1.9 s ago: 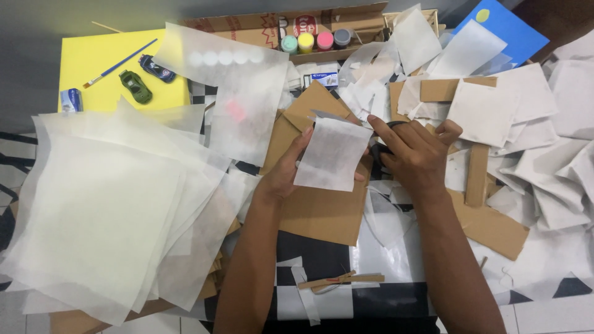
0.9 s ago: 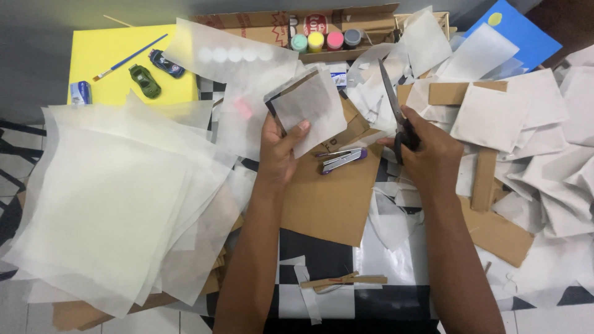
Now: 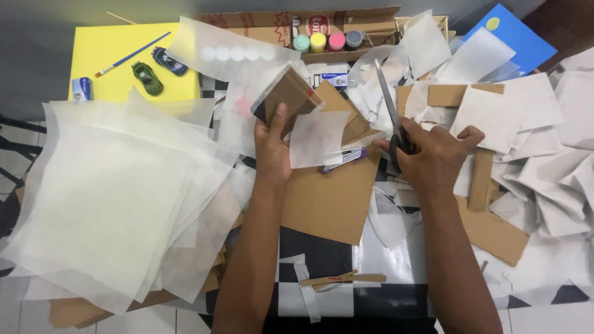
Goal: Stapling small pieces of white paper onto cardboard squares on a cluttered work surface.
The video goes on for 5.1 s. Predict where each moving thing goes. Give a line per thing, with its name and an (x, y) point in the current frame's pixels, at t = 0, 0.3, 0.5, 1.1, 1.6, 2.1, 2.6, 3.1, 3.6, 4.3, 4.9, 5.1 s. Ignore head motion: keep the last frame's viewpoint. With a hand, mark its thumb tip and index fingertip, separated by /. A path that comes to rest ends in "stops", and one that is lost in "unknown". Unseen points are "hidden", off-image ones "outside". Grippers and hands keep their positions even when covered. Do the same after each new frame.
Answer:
black-handled scissors: (395, 122) (384, 126) (382, 127) (382, 119) (381, 123) (385, 123) (395, 132) stops
paper-covered cardboard square: (287, 101) (271, 97) (276, 99) (305, 98) (307, 101) (329, 121) (320, 125) (313, 122) (317, 105) (329, 114) stops
large notched sheet of white paper: (247, 74) (247, 74) (247, 74) (247, 74) (247, 74) (247, 74) (247, 74) (247, 80) (284, 48) (325, 52) (317, 51) (324, 51)
left hand: (284, 106)/(276, 91) (260, 104)/(257, 90) (271, 102)/(254, 86) (295, 115)/(297, 120) (297, 116)/(292, 94) (320, 118)/(303, 84) (296, 123)/(296, 91) (287, 123)/(284, 94) (300, 113)/(286, 89) (313, 113)/(309, 111) (315, 113)/(307, 108) (320, 115)/(313, 111)
right hand: (379, 137)/(400, 120) (386, 148)/(395, 120) (388, 153)/(395, 124) (387, 139)/(395, 120) (386, 136)/(396, 120) (385, 133)/(396, 121) (322, 83)/(315, 70) (290, 76)/(286, 66) (340, 50)/(351, 25) (371, 74)/(380, 58) (340, 127)/(365, 98) (343, 127)/(368, 94)

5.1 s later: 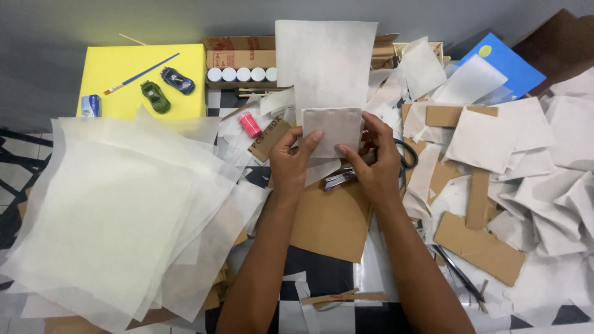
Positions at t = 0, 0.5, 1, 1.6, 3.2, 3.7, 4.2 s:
paper-covered cardboard square: (331, 133) (334, 139) (368, 128) (361, 139) (346, 133) (321, 126) (319, 125)
large notched sheet of white paper: (325, 74) (325, 80) (319, 89) (322, 96) (336, 91) (309, 86) (306, 85)
left hand: (320, 134)/(313, 129) (326, 134)/(317, 126) (342, 145)/(328, 119) (319, 138)/(323, 127) (328, 141)/(319, 116) (309, 135)/(293, 113) (309, 133)/(289, 113)
right hand: (342, 146)/(367, 116) (351, 142)/(367, 136) (367, 139)/(381, 143) (353, 136)/(368, 121) (359, 140)/(371, 122) outside outside

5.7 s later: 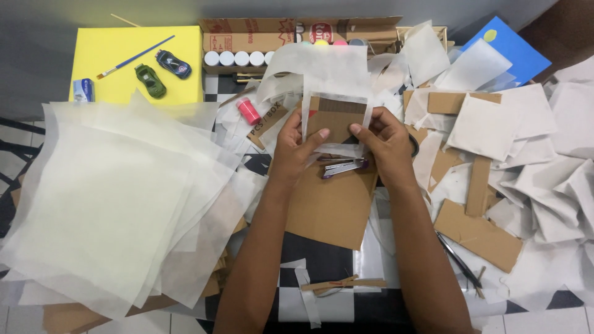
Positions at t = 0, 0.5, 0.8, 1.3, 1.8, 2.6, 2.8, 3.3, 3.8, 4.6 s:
left hand: (331, 128)/(321, 106) (324, 122)/(324, 106) (326, 126)/(323, 107) (293, 109)/(317, 107) (331, 132)/(324, 114) stops

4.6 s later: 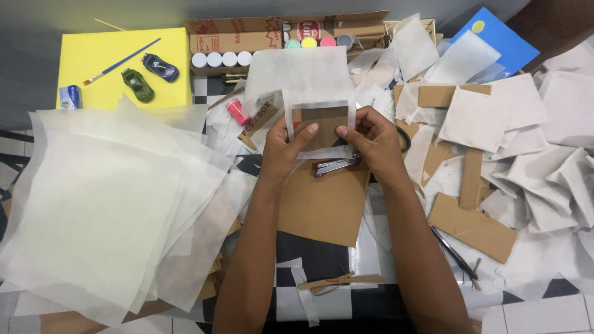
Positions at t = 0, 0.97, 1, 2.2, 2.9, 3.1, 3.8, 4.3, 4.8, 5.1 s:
paper-covered cardboard square: (320, 127) (316, 131) (316, 132) (327, 143) (326, 148) (323, 148) (329, 149) (334, 155) (321, 159) (317, 162)
large notched sheet of white paper: (309, 83) (307, 77) (307, 78) (329, 91) (339, 120) (327, 126) (314, 125) (318, 160) (298, 158) (304, 161)
left hand: (318, 125)/(313, 110) (312, 124)/(305, 105) (312, 123)/(305, 105) (322, 135)/(319, 111) (327, 142)/(324, 114) (323, 140)/(319, 114) (317, 137)/(316, 111) (321, 145)/(318, 111) stops
right hand: (338, 132)/(344, 125) (334, 135)/(342, 130) (334, 135)/(342, 130) (343, 126)/(350, 109) (345, 150)/(337, 124) (332, 155)/(323, 131) (381, 134)/(324, 136) (346, 122)/(341, 119) (335, 134)/(337, 123) (334, 138)/(331, 128)

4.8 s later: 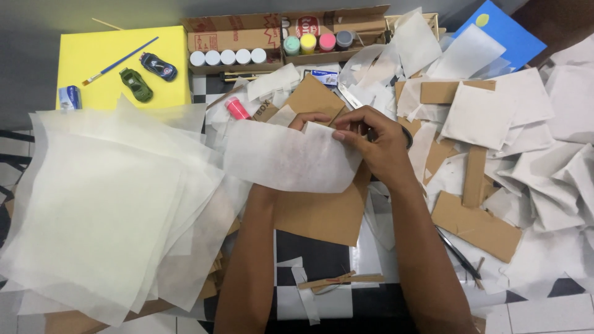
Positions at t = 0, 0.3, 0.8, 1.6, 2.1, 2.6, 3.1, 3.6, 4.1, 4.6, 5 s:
paper-covered cardboard square: (320, 160) (316, 162) (326, 142) (326, 129) (316, 121) (318, 107) (318, 120) (331, 109) (315, 125) (292, 103) (282, 97)
large notched sheet of white paper: (297, 159) (303, 162) (319, 135) (323, 127) (313, 117) (314, 103) (311, 124) (315, 135) (306, 147) (291, 129) (288, 124)
left hand: (323, 143)/(317, 117) (321, 141)/(314, 119) (327, 138)/(316, 123) (322, 134)/(313, 123) (321, 129)/(308, 120) (289, 111)/(279, 94) (294, 113)/(291, 101) (229, 109)/(264, 120) (296, 127)/(292, 102) (281, 114)/(272, 99) (274, 111)/(264, 99)
right hand: (335, 133)/(336, 122) (333, 138)/(331, 128) (350, 124)/(350, 119) (352, 120)/(355, 116) (343, 125)/(350, 118) (352, 118)/(346, 118) (333, 133)/(334, 130) (354, 121)/(350, 121) (329, 141)/(331, 137) (332, 160)/(332, 143) (333, 174)/(330, 150)

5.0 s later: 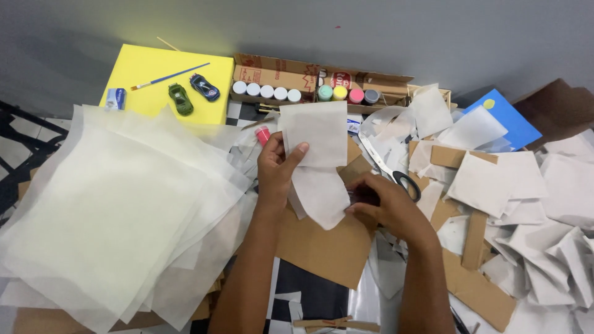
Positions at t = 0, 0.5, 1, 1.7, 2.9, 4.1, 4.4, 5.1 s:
paper-covered cardboard square: (315, 135) (331, 143) (345, 155) (353, 164) (356, 166) (309, 128) (311, 128) (350, 160)
large notched sheet of white paper: (316, 159) (325, 164) (334, 172) (335, 179) (336, 180) (313, 152) (316, 152) (340, 178)
small purple stapler: (357, 197) (391, 170) (382, 176) (385, 183) (384, 184) (356, 195) (363, 183) (388, 168)
left hand: (306, 145)/(297, 133) (318, 151)/(310, 140) (333, 164)/(327, 150) (335, 167)/(332, 156) (336, 167)/(335, 155) (302, 138)/(290, 129) (301, 138)/(291, 129) (335, 161)/(331, 155)
right hand: (348, 213)/(348, 190) (377, 176)/(392, 147) (370, 179)/(377, 158) (372, 185)/(376, 174) (368, 184)/(374, 179) (342, 206)/(349, 178) (353, 189)/(353, 168) (369, 177)/(384, 154)

